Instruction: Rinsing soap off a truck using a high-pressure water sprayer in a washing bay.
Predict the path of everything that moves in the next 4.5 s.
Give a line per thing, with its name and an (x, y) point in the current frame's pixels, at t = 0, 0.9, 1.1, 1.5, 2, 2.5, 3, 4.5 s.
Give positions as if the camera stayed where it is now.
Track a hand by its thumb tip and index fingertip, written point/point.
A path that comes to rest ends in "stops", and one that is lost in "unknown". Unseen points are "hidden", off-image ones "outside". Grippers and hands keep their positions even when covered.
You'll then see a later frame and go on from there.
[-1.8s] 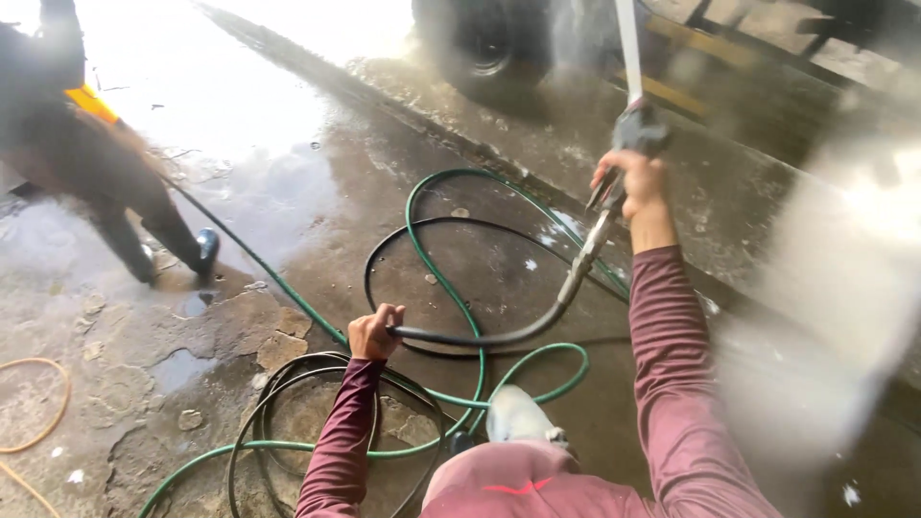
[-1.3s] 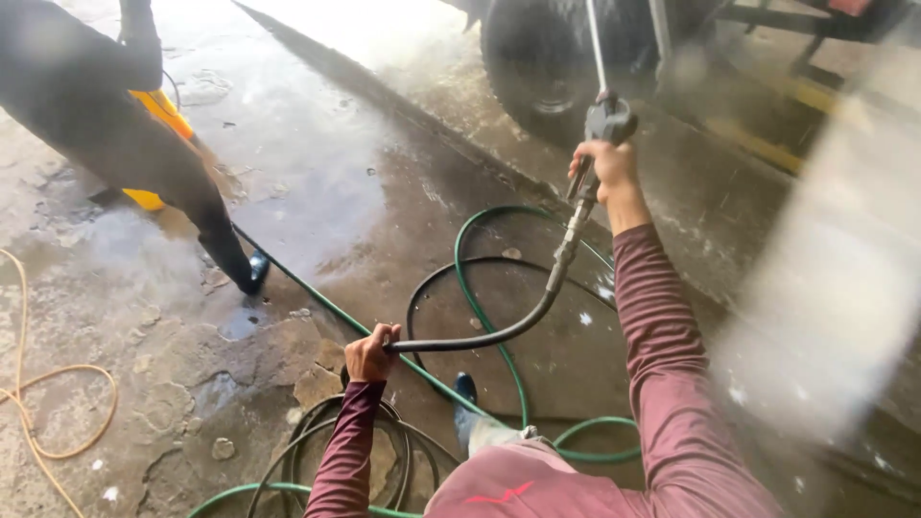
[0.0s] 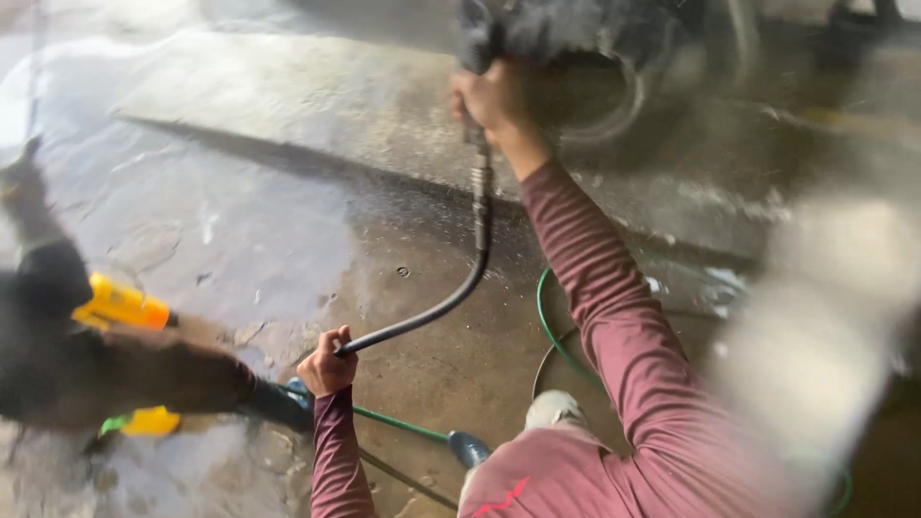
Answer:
pressure washer gun with metal lance: (479, 43) outside outside outside (233, 13) outside (646, 185) outside
black high-pressure hose: (406, 325) (368, 210) (348, 197) (290, 171) (267, 207) (294, 191) (443, 242) outside
left hand: (348, 328)/(343, 338) (314, 198)/(307, 211) (293, 181)/(286, 193) (248, 181)/(247, 193) (211, 198)/(208, 207) (251, 177)/(245, 181) (424, 193)/(423, 187) outside
right hand: (460, 83)/(460, 92) (360, 4)/(358, 7) (330, 7)/(326, 4) outside (241, 39)/(237, 32) (287, 13)/(285, 17) (609, 186)/(599, 201) outside

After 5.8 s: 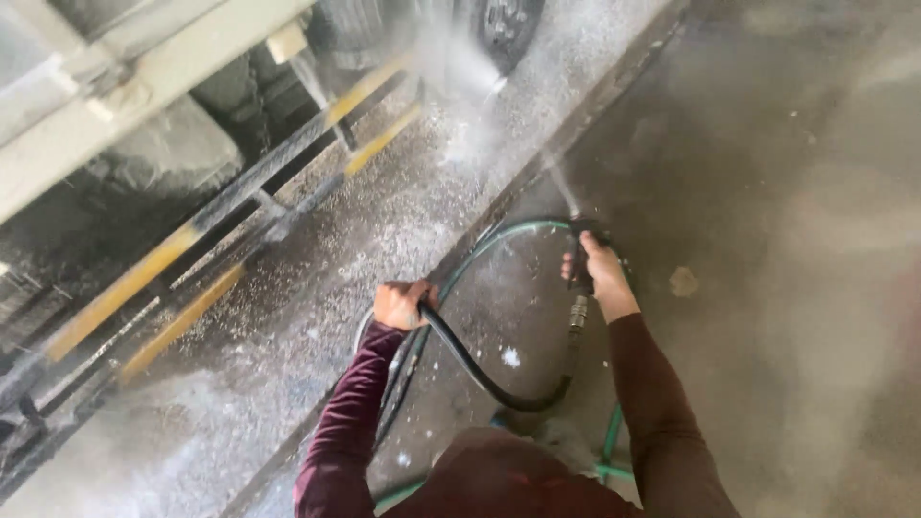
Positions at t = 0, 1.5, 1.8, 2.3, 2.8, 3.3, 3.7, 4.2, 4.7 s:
pressure washer gun with metal lance: (584, 237) outside outside outside outside outside outside outside outside
black high-pressure hose: (468, 364) outside (653, 34) (728, 38) (743, 21) outside outside outside (747, 9)
left hand: (438, 303)/(427, 292) outside (611, 31)/(612, 36) (691, 50)/(690, 51) (722, 31)/(727, 29) outside outside outside (724, 10)/(730, 12)
right hand: (582, 229)/(571, 248) outside outside outside outside outside outside outside outside

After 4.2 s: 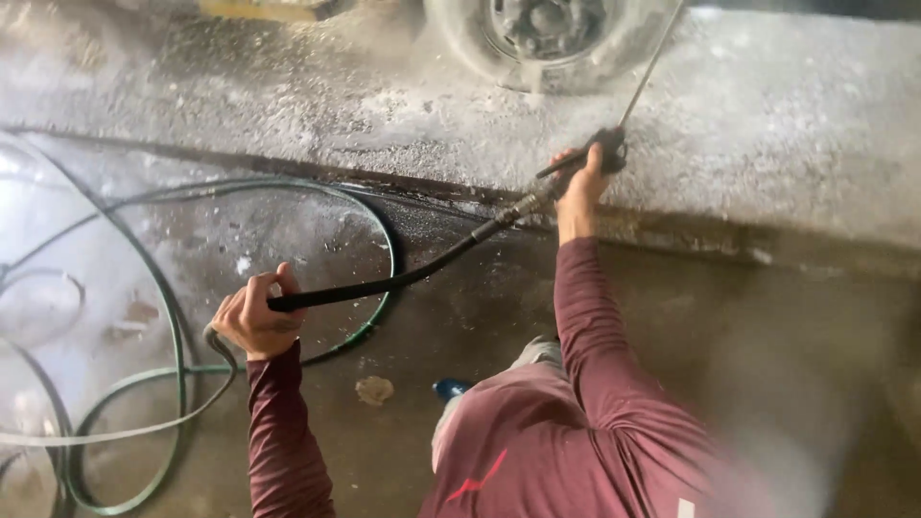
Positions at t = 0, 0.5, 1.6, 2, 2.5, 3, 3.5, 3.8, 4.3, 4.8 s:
pressure washer gun with metal lance: (606, 148) (692, 254) outside outside outside outside (430, 24) (447, 139) (375, 176) (342, 163)
black high-pressure hose: (360, 291) (404, 288) (319, 320) (357, 294) (399, 265) (383, 262) (389, 290) (388, 347) (363, 366) (208, 295)
left hand: (280, 268)/(281, 284) (343, 249)/(339, 259) (235, 310)/(237, 322) (280, 270)/(281, 282) (332, 256)/(323, 258) (320, 266)/(311, 271) (332, 278)/(319, 279) (325, 301)/(321, 308) (314, 340)/(297, 330) (173, 258)/(163, 250)
right hand: (595, 141)/(573, 149) (679, 242)/(658, 247) (342, 17)/(349, 46) outside/(409, 26) outside/(434, 1) outside (413, 51)/(423, 42) (432, 156)/(434, 170) (362, 188)/(368, 200) (325, 167)/(322, 179)

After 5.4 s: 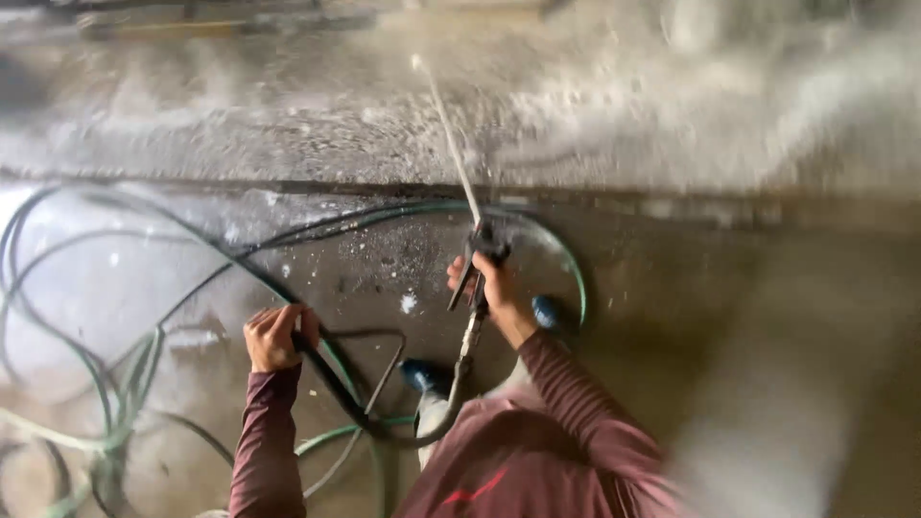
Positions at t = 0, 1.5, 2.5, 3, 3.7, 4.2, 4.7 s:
pressure washer gun with metal lance: (486, 248) (471, 124) (373, 238) (322, 119) (232, 73) (56, 107) (161, 220)
black high-pressure hose: (343, 396) (383, 274) (270, 369) (205, 326) (88, 253) (44, 302) outside
left hand: (308, 314)/(309, 318) (352, 255)/(347, 253) (221, 319)/(218, 324) (139, 317)/(136, 327) outside outside outside
right hand: (474, 248)/(470, 252) (452, 135)/(461, 131) (361, 237)/(354, 250) (305, 124)/(307, 131) (208, 68)/(224, 75) (40, 115)/(53, 126) (146, 211)/(152, 215)

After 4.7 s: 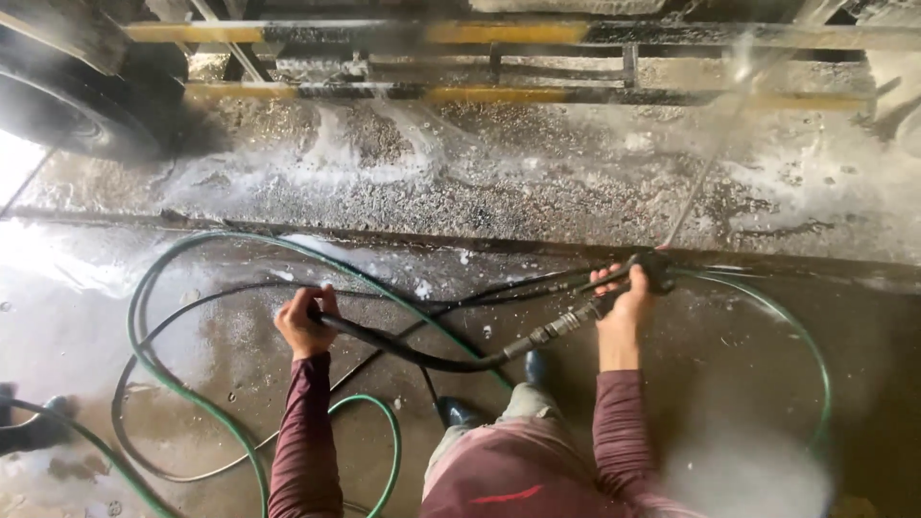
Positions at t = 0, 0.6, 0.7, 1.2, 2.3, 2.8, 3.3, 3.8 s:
pressure washer gun with metal lance: (649, 270) (495, 273) (562, 281) (647, 301) (307, 233) (183, 181) (185, 117) (126, 198)
black high-pressure hose: (391, 347) (405, 413) (409, 408) (416, 378) (294, 454) (163, 396) (93, 332) (16, 355)
left hand: (325, 288)/(328, 298) (393, 325)/(394, 332) (393, 318)/(393, 328) (391, 287)/(390, 300) (205, 420)/(214, 435) (64, 392)/(76, 407) outside/(2, 330) outside
right hand: (627, 260)/(614, 265) (485, 276)/(487, 282) (543, 288)/(543, 293) (623, 301)/(620, 308) (289, 246)/(298, 250) (172, 194)/(184, 199) (168, 124)/(176, 132) (120, 195)/(115, 213)

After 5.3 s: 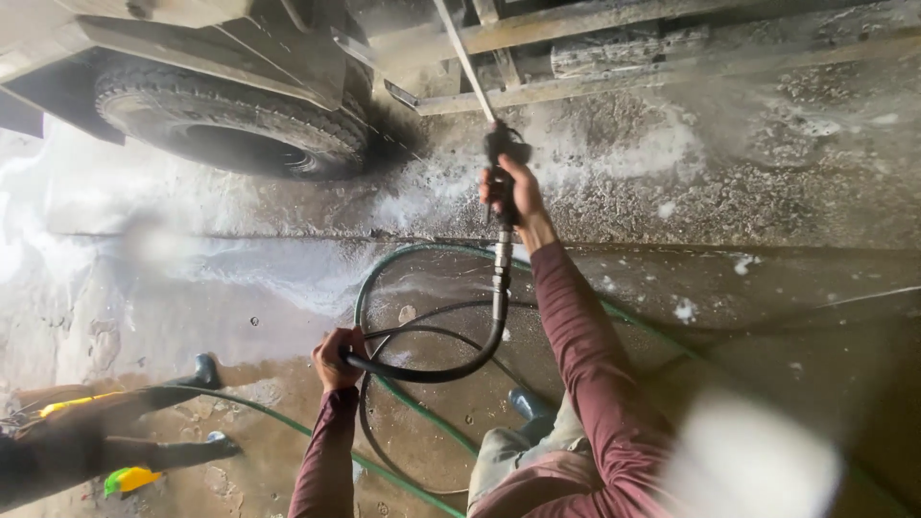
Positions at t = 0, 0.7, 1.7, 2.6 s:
pressure washer gun with metal lance: (505, 147) (437, 250) (655, 233) (712, 168)
black high-pressure hose: (410, 376) (348, 378) (457, 361) (515, 405)
left hand: (355, 329)/(358, 342) (310, 350)/(305, 357) (423, 315)/(415, 320) (465, 324)/(456, 333)
right hand: (499, 149)/(484, 169) (414, 254)/(421, 253) (623, 240)/(639, 241) (698, 166)/(673, 179)

